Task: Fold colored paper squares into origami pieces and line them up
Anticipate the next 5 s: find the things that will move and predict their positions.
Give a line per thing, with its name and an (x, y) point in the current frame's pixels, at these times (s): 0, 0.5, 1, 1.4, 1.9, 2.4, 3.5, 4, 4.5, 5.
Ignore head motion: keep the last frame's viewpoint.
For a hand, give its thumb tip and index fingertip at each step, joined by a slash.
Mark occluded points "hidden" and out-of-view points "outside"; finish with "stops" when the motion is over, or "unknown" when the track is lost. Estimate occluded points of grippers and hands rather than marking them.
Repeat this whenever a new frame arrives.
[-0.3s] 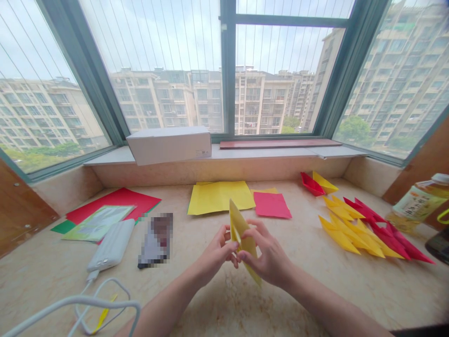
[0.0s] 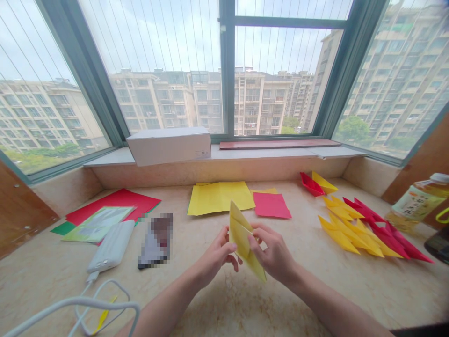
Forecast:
pale yellow origami boat: (245, 241) (240, 246) (240, 243) (239, 247) (226, 228) (235, 215) hidden (297, 183) stops
small red paper square: (272, 206) (272, 206) (272, 206) (272, 206) (272, 206) (272, 206) (272, 206) (272, 206) (269, 202) (257, 199)
left hand: (239, 247)/(241, 234) (235, 237)/(241, 231) (239, 240)/(242, 240) (238, 238)/(238, 251) (225, 224)/(228, 228) (228, 224)/(228, 219) (231, 233)/(235, 244) (229, 235)/(238, 243) (230, 235)/(236, 245) (226, 224)/(234, 233)
right hand: (250, 237)/(249, 246) (247, 239)/(244, 223) (248, 236)/(240, 227) (248, 238)/(241, 240) (238, 257)/(234, 235) (255, 234)/(255, 239) unknown

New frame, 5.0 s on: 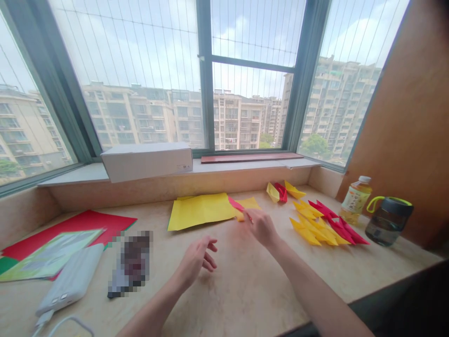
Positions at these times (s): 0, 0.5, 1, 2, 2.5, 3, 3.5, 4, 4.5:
small red paper square: (237, 206) (207, 250) (219, 248) (221, 223) (253, 213) (255, 214) (259, 215) stops
large yellow paper sheet: (201, 211) (201, 211) (201, 211) (201, 211) (201, 211) (201, 211) (205, 209) (216, 194) (200, 251)
creased green paper sheet: hidden hidden hidden hidden hidden hidden hidden (202, 201) (234, 218)
left hand: (209, 234)/(218, 242) (206, 234)/(208, 233) (207, 232)/(212, 229) (206, 232)/(206, 227) (201, 234)/(203, 233) (193, 229)/(195, 223) (204, 218)/(203, 211) (182, 196)/(183, 195) (208, 221)/(203, 222)
right hand: (245, 215)/(242, 219) (223, 246)/(216, 236) (234, 223)/(232, 225) (236, 222)/(232, 220) (260, 207)/(261, 204) (256, 212)/(252, 208) (253, 216)/(248, 214) (250, 215)/(247, 208) (251, 210)/(246, 208)

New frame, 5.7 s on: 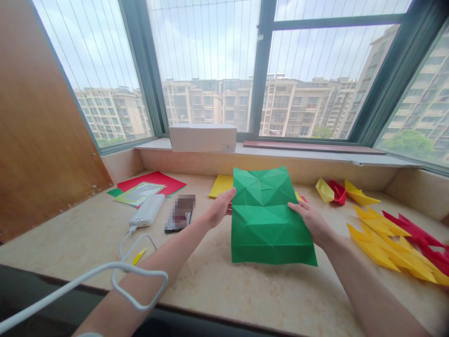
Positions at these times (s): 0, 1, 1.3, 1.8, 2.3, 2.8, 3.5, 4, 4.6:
creased green paper sheet: (268, 216) (264, 245) (257, 249) (260, 250) (264, 227) (258, 206) (260, 207) (261, 215) (266, 204)
left hand: (239, 191)/(245, 196) (242, 205)/(245, 201) (240, 203)/(243, 194) (240, 201)/(242, 194) (244, 208)/(248, 203) (238, 200)/(239, 194) (238, 199)/(231, 184) (242, 211)/(240, 190) (213, 206)/(204, 202)
right hand: (287, 205)/(282, 203) (289, 202)/(283, 195) (286, 205)/(279, 199) (288, 204)/(283, 198) (297, 196)/(292, 192) (287, 204)/(281, 202) (289, 203)/(292, 188) (283, 213)/(281, 192) (290, 204)/(290, 191)

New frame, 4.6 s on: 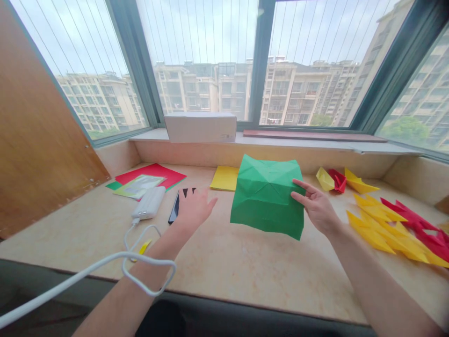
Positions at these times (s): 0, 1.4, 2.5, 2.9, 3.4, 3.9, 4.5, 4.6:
creased green paper sheet: (268, 195) (260, 183) (259, 190) (259, 188) (259, 186) (251, 197) (257, 192) (260, 192)
left hand: (215, 198)/(206, 194) (243, 189)/(242, 185) (248, 198)/(250, 189) (248, 195)/(248, 186) (247, 195)/(247, 186) (250, 203)/(256, 194) (248, 195)/(249, 186) (249, 195)/(249, 188)
right hand: (293, 194)/(292, 181) (288, 200)/(287, 193) (287, 196)/(290, 180) (286, 194)/(286, 184) (287, 193)/(289, 184) (276, 201)/(275, 191) (280, 197)/(283, 184) (282, 196)/(283, 185)

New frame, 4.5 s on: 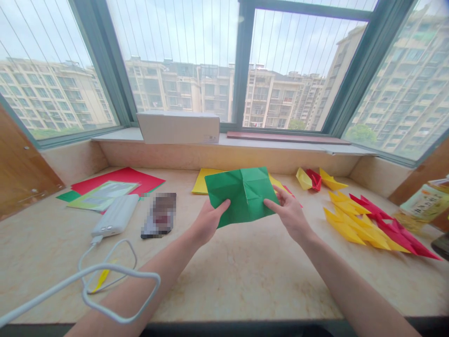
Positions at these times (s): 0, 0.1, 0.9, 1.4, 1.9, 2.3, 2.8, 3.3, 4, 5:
creased green paper sheet: (242, 196) (245, 196) (253, 201) (254, 223) (251, 216) (254, 225) (247, 208) (252, 238) (253, 221) (251, 219)
left hand: (233, 200)/(233, 190) (234, 200)/(234, 192) (238, 211)/(244, 200) (238, 207)/(245, 206) (234, 201)/(239, 199) (226, 193)/(241, 207) (236, 202)/(230, 200) (251, 228)/(253, 243) (244, 209)/(251, 229) (260, 244)/(247, 195)
right hand: (264, 200)/(267, 186) (267, 199)/(267, 188) (262, 208)/(260, 193) (262, 209)/(258, 203) (266, 214)/(257, 204) (263, 216)/(258, 215) (274, 195)/(259, 191) (262, 210)/(258, 213) (272, 198)/(270, 215) (264, 224)/(240, 213)

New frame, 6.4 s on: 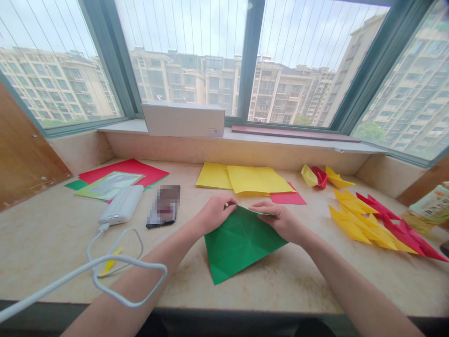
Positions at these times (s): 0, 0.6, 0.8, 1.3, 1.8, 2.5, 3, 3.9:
creased green paper sheet: (241, 241) (236, 242) (239, 240) (248, 230) (249, 185) (252, 197) (249, 182) (248, 191)
left hand: (236, 207)/(240, 209) (242, 206)/(235, 215) (243, 204)/(237, 213) (246, 205)/(247, 213) (236, 191)/(232, 187) (263, 223)/(265, 214) (250, 202)/(252, 197) (250, 201)/(248, 215)
right hand: (261, 217)/(248, 209) (256, 234)/(245, 219) (260, 215)/(251, 205) (260, 209)/(255, 198) (255, 218)/(245, 212) (268, 203)/(272, 210) (269, 196)/(278, 175) (266, 197)/(277, 176)

